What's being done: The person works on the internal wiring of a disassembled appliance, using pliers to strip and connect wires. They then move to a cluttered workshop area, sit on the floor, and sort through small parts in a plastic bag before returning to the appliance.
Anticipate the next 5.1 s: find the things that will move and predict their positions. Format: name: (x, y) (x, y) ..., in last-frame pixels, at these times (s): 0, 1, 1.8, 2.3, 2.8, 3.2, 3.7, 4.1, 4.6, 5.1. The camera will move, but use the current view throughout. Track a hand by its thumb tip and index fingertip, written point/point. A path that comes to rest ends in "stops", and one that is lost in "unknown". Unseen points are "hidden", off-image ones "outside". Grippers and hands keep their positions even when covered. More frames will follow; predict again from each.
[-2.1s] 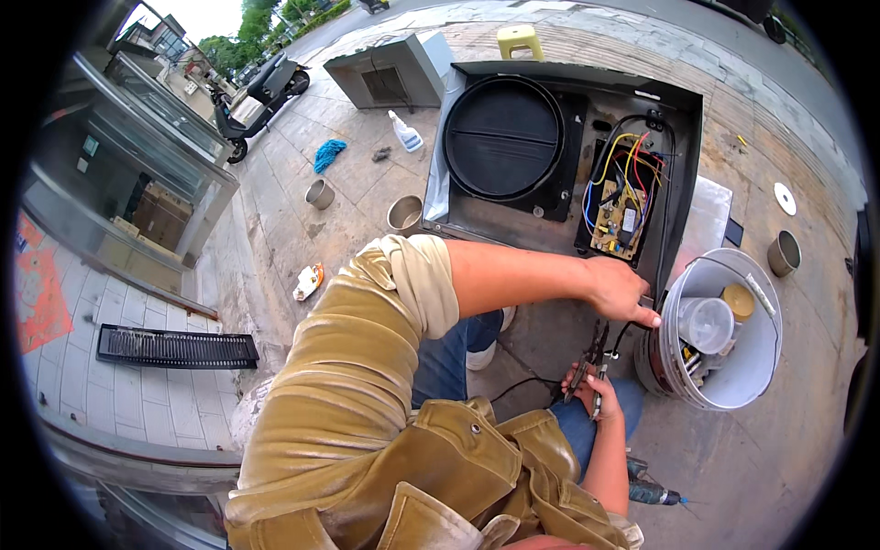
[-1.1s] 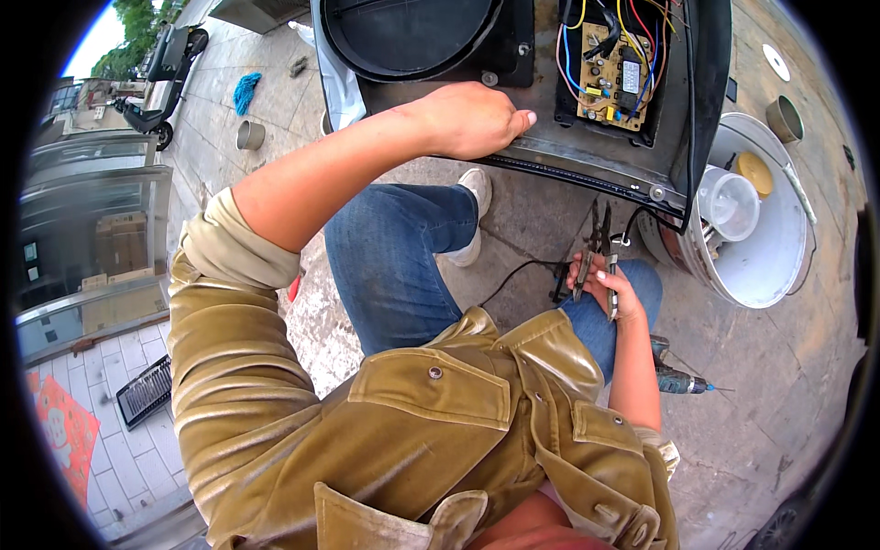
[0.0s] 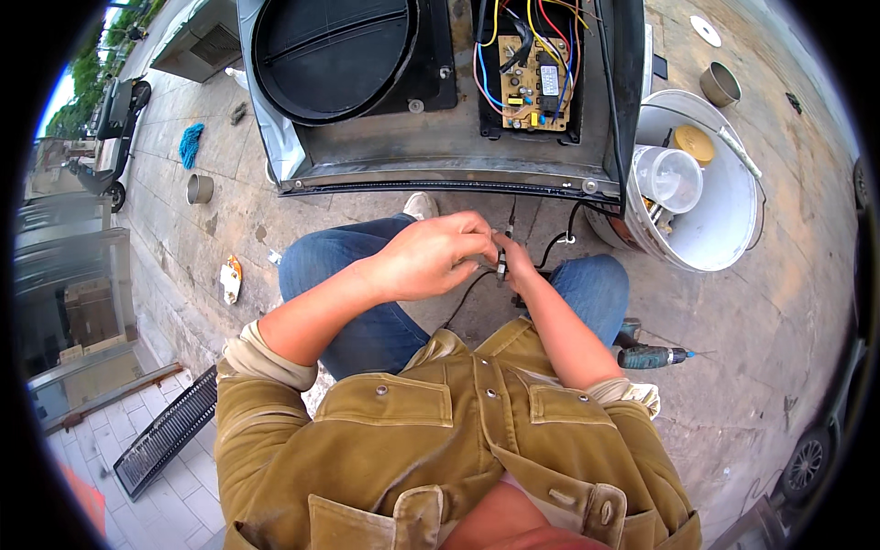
pliers and slim metal tool: (506, 250) (531, 277) (512, 264) (501, 237) (490, 243) stops
bundle of colored wires: (529, 62) (543, 52) (547, 67) (556, 81) (552, 70) (551, 71) (527, 78) (532, 89) (540, 74) (548, 76)
left hand: (474, 266)/(491, 257) (559, 114)/(549, 85) (508, 106)/(551, 60) (596, 75)/(587, 61) (549, 90)/(555, 78) (449, 26)/(465, 21) (475, 125)/(488, 115) (494, 124)/(502, 112) (537, 83)/(535, 76) (531, 86)/(531, 71)
right hand: (494, 233)/(492, 243) (522, 294)/(517, 286) (499, 248)/(498, 256) (489, 235)/(512, 246) (610, 159)/(607, 123) (578, 83)/(568, 75) (567, 71)/(554, 69) (553, 80)/(545, 80) (550, 70)/(541, 65) (558, 68)/(547, 67)

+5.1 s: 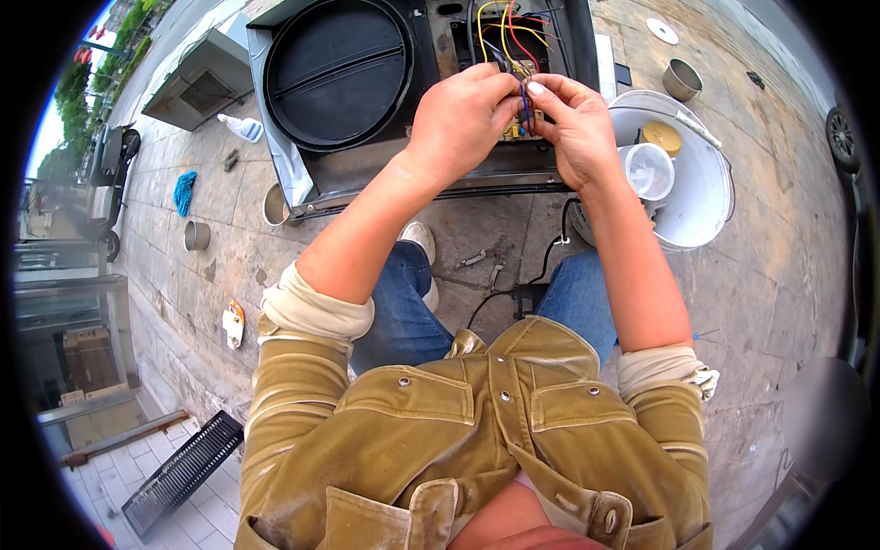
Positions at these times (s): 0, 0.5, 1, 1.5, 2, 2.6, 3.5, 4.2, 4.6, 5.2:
bundle of colored wires: (525, 91) (517, 90) (525, 88) (510, 88) (514, 90) (513, 99) (496, 94) (544, 98) (548, 63) (531, 87)
left hand: (513, 101)/(511, 89) (492, 93)/(488, 85) (522, 94)/(527, 87) (505, 97)/(527, 90) (509, 95)/(519, 86) (496, 93)/(504, 83) (493, 93)/(495, 107) (533, 97)/(534, 107) (514, 103)/(507, 95) (520, 97)/(505, 83)
right hand: (532, 83)/(524, 84) (538, 83)/(530, 80) (524, 101)/(518, 100) (508, 100)/(498, 99) (518, 101)/(510, 101) (520, 101)/(511, 96) (514, 105)/(514, 106) (546, 98)/(547, 94) (559, 89)/(552, 83) (543, 93)/(545, 88)

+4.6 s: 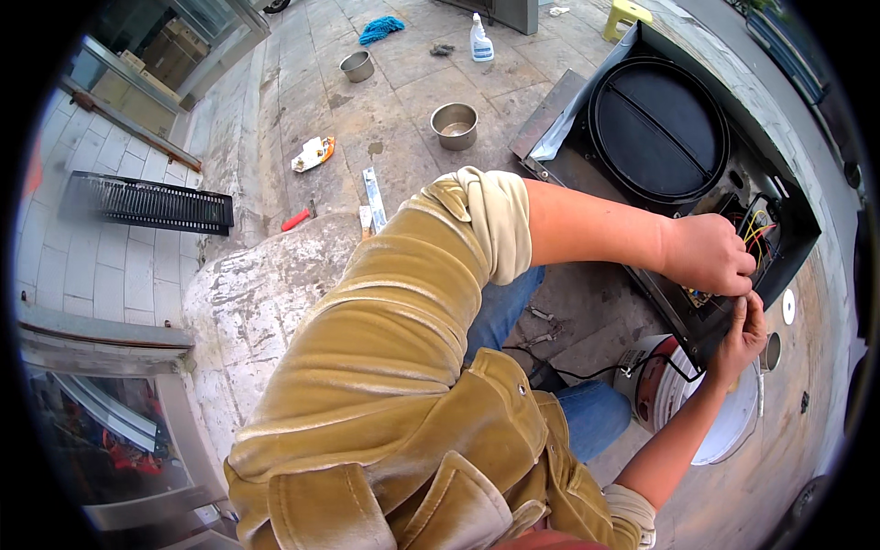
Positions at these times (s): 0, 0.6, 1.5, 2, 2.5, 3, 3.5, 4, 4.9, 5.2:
bundle of colored wires: (751, 279) (732, 281) (722, 291) (732, 270) (732, 270) (732, 270) (732, 270) hidden hidden hidden
left hand: (726, 284)/(729, 277) (730, 284)/(733, 269) (716, 295)/(718, 288) (623, 402)/(624, 392) (583, 399)/(586, 400) (559, 329)/(565, 335) (744, 357)/(733, 363) unknown
right hand: (739, 297)/(737, 289) (736, 294)/(738, 291) (719, 303)/(725, 299) (816, 293)/(826, 277) unknown

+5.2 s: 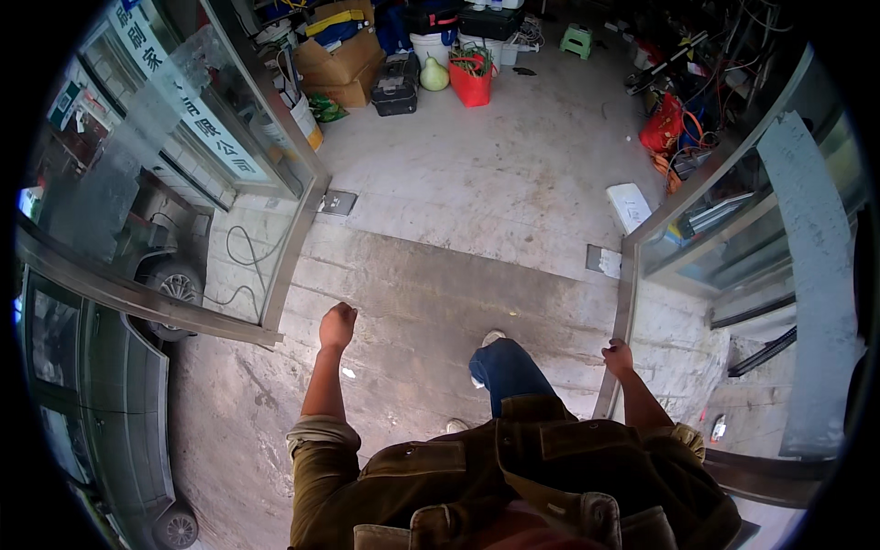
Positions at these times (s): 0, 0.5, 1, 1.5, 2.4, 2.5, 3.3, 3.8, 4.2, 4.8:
left hand: (351, 315)/(346, 319) (340, 357)/(334, 364) (395, 136)/(394, 143) (469, 81)/(465, 86) (528, 20)/(525, 24) (532, 21)/(529, 24) (549, 10)/(547, 12) (533, 23)/(531, 25) (515, 52)/(512, 56) (505, 39)/(504, 41)
right hand: (600, 350)/(606, 340) (567, 261)/(569, 257) (597, 183)/(600, 186) (640, 187)/(642, 192) (652, 89)/(651, 92) (649, 85)/(649, 88) (584, 9)/(583, 12) (560, 28)/(558, 28) (548, 25)/(544, 26) (539, 23)/(534, 23)

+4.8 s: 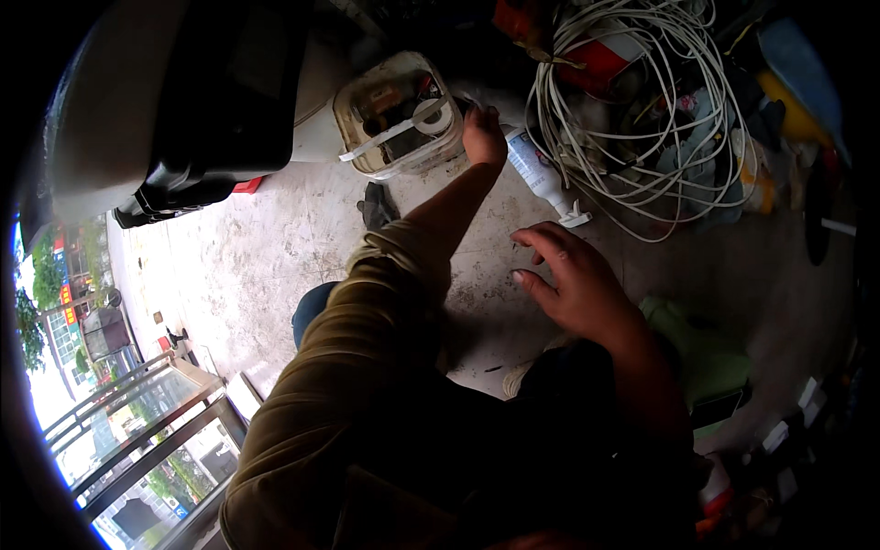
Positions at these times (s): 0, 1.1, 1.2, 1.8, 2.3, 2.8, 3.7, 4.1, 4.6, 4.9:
clear plastic bag of small parts: (484, 110) (450, 209) (450, 209) (450, 209) (450, 209) (450, 209) (442, 196) (410, 229) (418, 225) (419, 238)
small clear jar: hidden hidden hidden (394, 72) (521, 224) (565, 226) (541, 221) (493, 200) (495, 204) (496, 206)
round jar lid: hidden hidden hidden hidden (475, 207) (418, 214) (409, 229) hidden hidden hidden
left hand: (496, 110)/(491, 111) (434, 164)/(438, 146) (405, 105)/(407, 89) (395, 103)/(372, 66) (484, 227)/(491, 186) (429, 232)/(424, 215) (436, 184)/(444, 189) (386, 198)/(392, 203) (397, 207)/(400, 215) (408, 191)/(409, 203)
right hand: (526, 275)/(523, 235) (510, 299)/(512, 266) (507, 298)/(508, 264) (527, 277)/(532, 222) (519, 262)/(532, 210) (536, 239)/(539, 189) (525, 240)/(545, 212) (488, 215)/(502, 191) (471, 228)/(483, 205) (448, 239)/(435, 219)

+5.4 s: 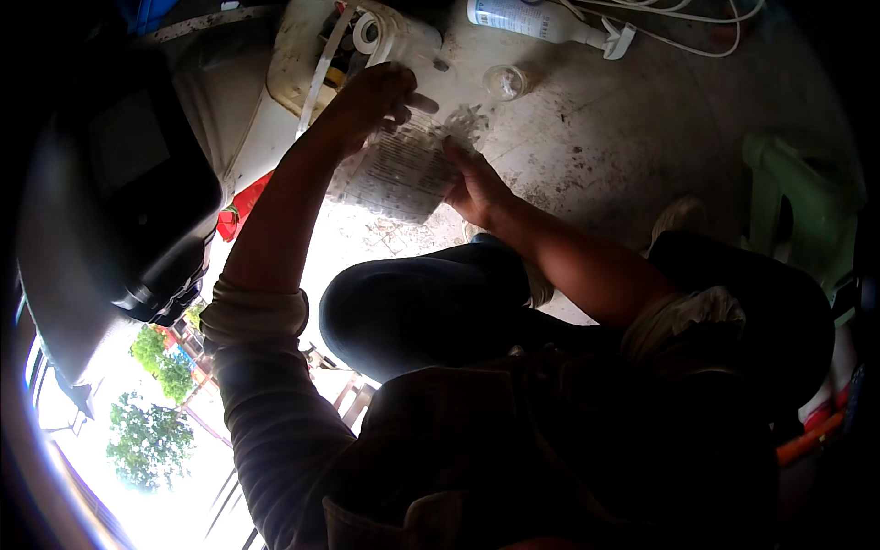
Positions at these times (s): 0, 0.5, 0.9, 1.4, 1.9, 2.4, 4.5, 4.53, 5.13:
clear plastic bag of small parts: (399, 168) (411, 147) (412, 145) (415, 144) (419, 146) (436, 147) (461, 133) stops
left hand: (414, 73)/(411, 88) (425, 68)/(427, 67) (429, 79)/(432, 63) (433, 52)/(431, 60) (437, 65)/(430, 70) (434, 88)/(434, 77) (462, 87)/(443, 65) stops
right hand: (449, 138)/(426, 139) (458, 122)/(423, 129) (459, 121)/(421, 127) (464, 119)/(422, 125) (473, 122)/(428, 121) (475, 124)/(439, 127) (505, 110)/(475, 112) stops

